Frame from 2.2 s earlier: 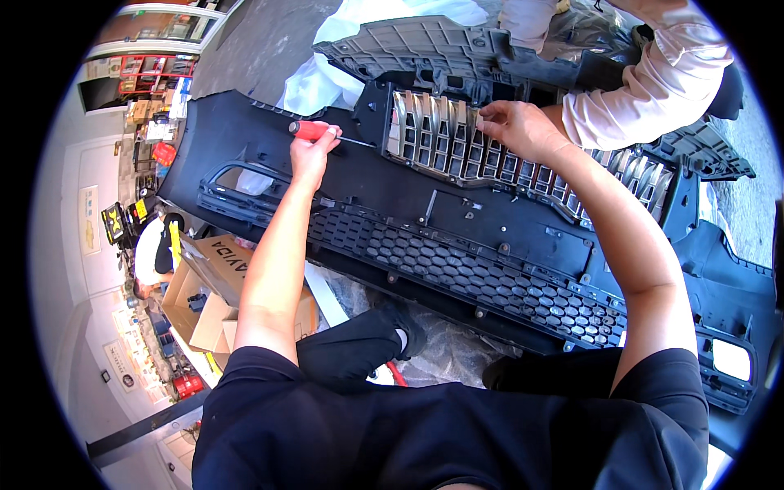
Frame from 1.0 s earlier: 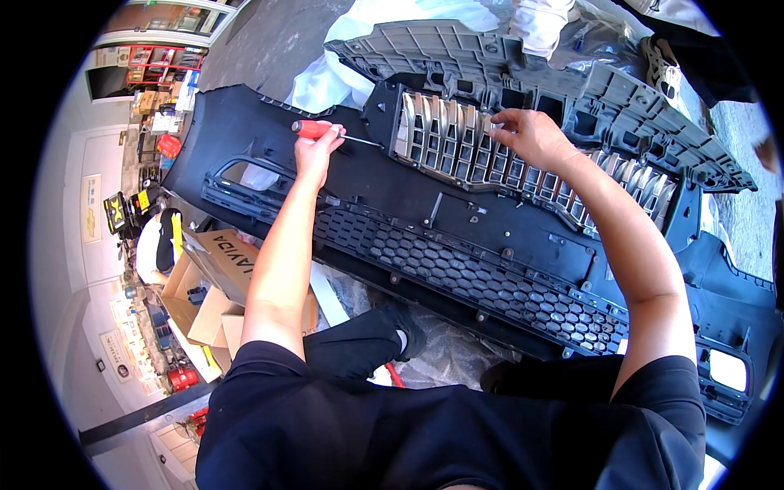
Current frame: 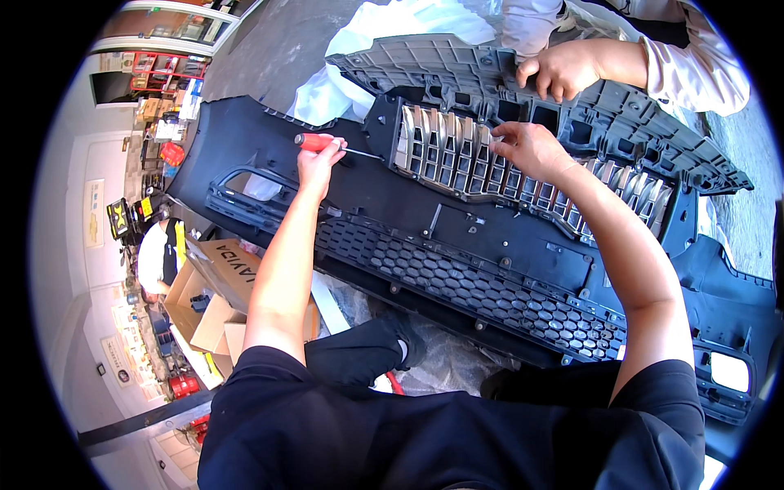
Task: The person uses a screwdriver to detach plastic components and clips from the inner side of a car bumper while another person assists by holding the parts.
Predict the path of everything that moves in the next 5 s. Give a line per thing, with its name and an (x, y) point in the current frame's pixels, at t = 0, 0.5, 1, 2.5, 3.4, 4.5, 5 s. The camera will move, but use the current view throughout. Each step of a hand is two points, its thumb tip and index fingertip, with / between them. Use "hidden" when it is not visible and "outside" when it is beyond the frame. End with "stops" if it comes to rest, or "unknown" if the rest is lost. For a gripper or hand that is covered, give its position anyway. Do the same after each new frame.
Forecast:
red-handled screwdriver: (331, 146) (342, 138) (344, 126) (369, 140) (377, 130) (358, 141) (341, 144)
left hand: (336, 141)/(335, 138) (345, 147)/(348, 135) (367, 142)/(372, 136) (367, 126)/(370, 113) (398, 118)/(391, 100) stops
right hand: (493, 147)/(499, 136) (456, 131)/(465, 118) (314, 148)/(342, 119) (366, 143)/(375, 143) (369, 127)/(382, 128) (340, 125)/(359, 120) (337, 140)/(342, 133)

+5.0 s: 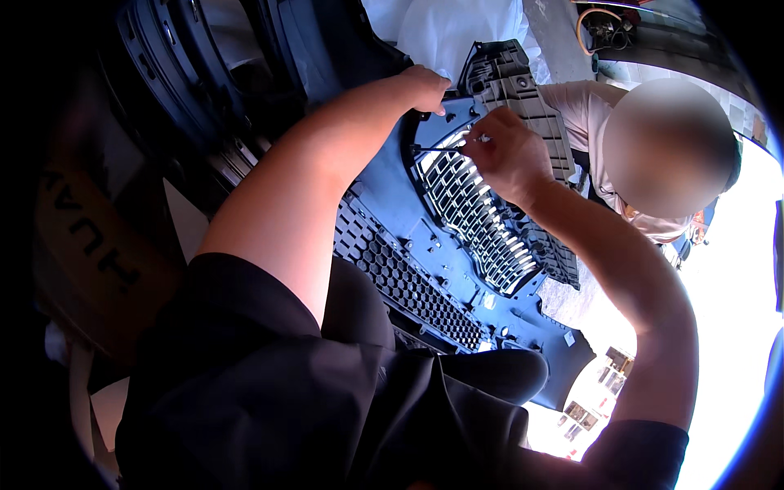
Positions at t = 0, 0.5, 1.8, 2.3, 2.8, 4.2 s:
red-handled screwdriver: (464, 148) (457, 149) (465, 141) (462, 145) hidden (517, 267)
left hand: (439, 115)/(441, 88) (439, 115)/(439, 89) (437, 114)/(438, 89) (435, 116)/(442, 105) (412, 151)/(416, 148) (395, 144)/(395, 141)
right hand: (473, 146)/(477, 142) (459, 153)/(461, 141) (461, 150)/(471, 128) (469, 165)/(464, 139) (475, 185)/(464, 156) (529, 248)/(522, 243)

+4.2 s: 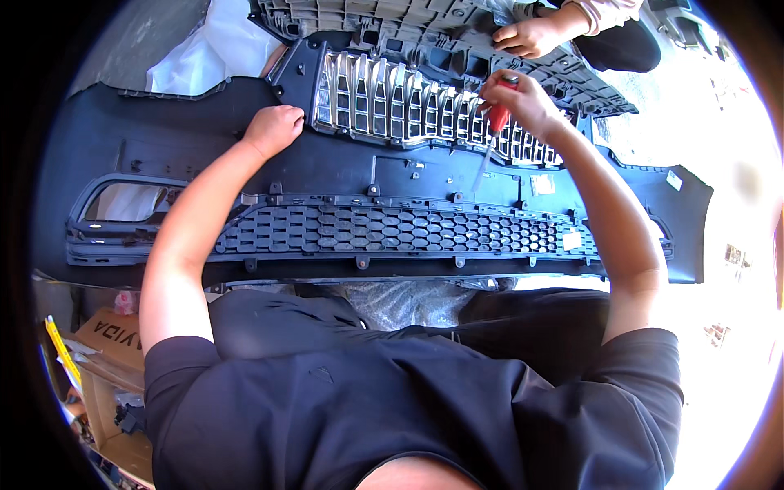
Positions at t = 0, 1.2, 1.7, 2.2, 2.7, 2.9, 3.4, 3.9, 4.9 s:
red-handled screwdriver: (496, 125) hidden (409, 159) (414, 148) (408, 147) (388, 153) (381, 123) (405, 119) (411, 111)
left hand: (298, 121)/(298, 118) (292, 115)/(292, 111) (365, 136)/(369, 137) (374, 126)/(378, 126) (361, 133)/(364, 132) (339, 138)/(342, 137) (284, 124)/(287, 124) (295, 120)/(295, 123) (287, 122)/(288, 126)
right hand: (484, 94)/(483, 96) (407, 170)/(410, 165) (377, 141)/(385, 135) (387, 126)/(385, 127) (373, 133)/(371, 131) (360, 153)/(353, 140) (353, 109)/(351, 104) (374, 103)/(371, 97) (380, 89)/(377, 87)

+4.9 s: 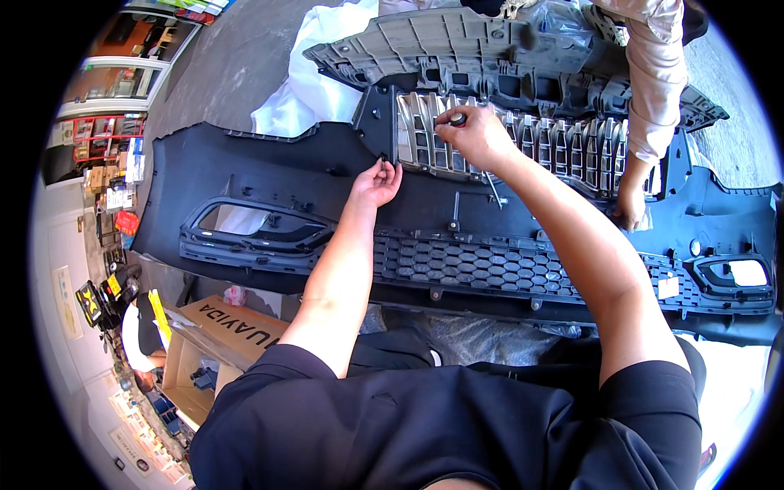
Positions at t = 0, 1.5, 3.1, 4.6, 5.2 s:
red-handled screwdriver: (475, 149) (355, 130) (339, 151) (343, 134) (340, 144)
left hand: (381, 160)/(381, 164) (394, 154)/(395, 155) (393, 153)/(395, 155) (378, 157)/(370, 154) (386, 124)/(387, 103)
right hand: (438, 131)/(441, 128) (321, 118)/(341, 108) (336, 153)/(316, 140) (328, 136)/(332, 114) (341, 144)/(336, 137)

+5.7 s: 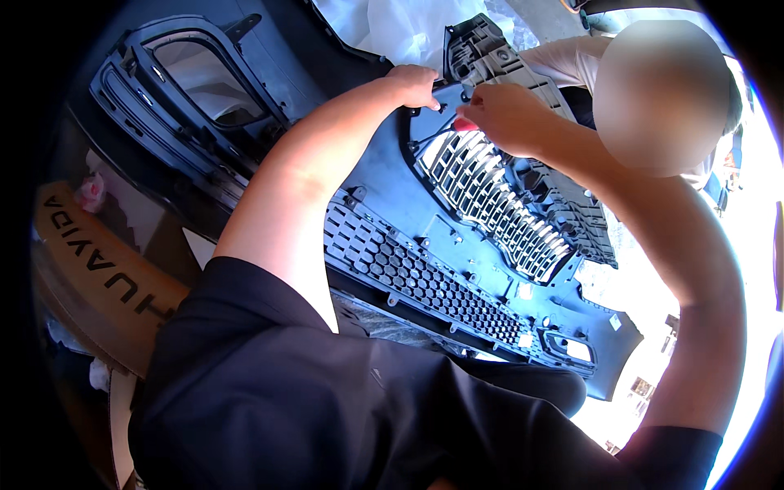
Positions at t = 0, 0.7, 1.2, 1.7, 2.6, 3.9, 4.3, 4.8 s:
red-handled screwdriver: (459, 125) (450, 123) (472, 141) (450, 136) (453, 137) (456, 143) (451, 130) (463, 137)
right hand: (480, 128)/(474, 108) (453, 119)/(466, 118) (467, 142)/(468, 139) (476, 141)/(477, 142) (478, 143)/(483, 141) (456, 138)/(465, 150) (474, 136)/(474, 133) (473, 142)/(477, 139)

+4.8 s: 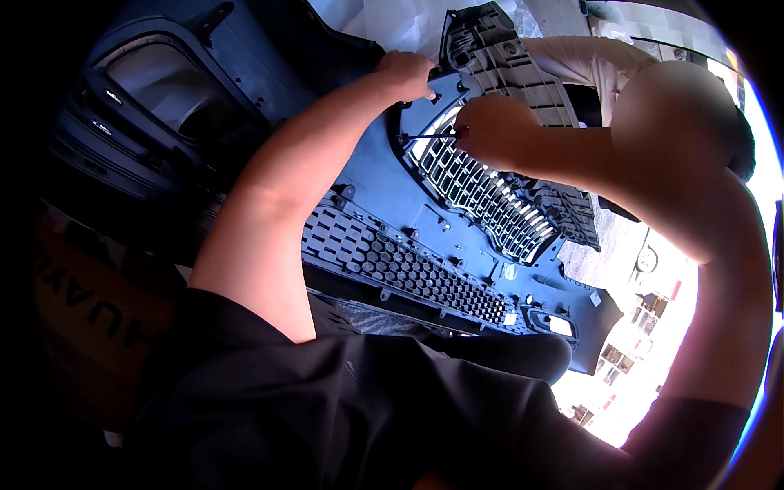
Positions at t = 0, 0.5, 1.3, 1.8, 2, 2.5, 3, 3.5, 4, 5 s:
red-handled screwdriver: (458, 134) (460, 135) (457, 95) (452, 90) (452, 92) (451, 92) (453, 87) (443, 81) (431, 75) (429, 70)
left hand: (430, 97)/(428, 66) (423, 97)/(422, 68) (381, 103)/(412, 69) (384, 105)/(414, 69) (388, 102)/(410, 71) (386, 102)/(408, 75) (384, 98)/(408, 77) (415, 91)/(413, 72) (387, 100)/(414, 73) (386, 98)/(408, 78)
right hand: (469, 140)/(472, 135) (443, 129)/(464, 140) (479, 103)/(471, 92) (474, 98)/(470, 89) (475, 98)/(472, 92) (475, 100)/(473, 93) (446, 82)/(456, 95) (415, 93)/(418, 79) (444, 76)/(443, 64) (429, 78)/(423, 55)

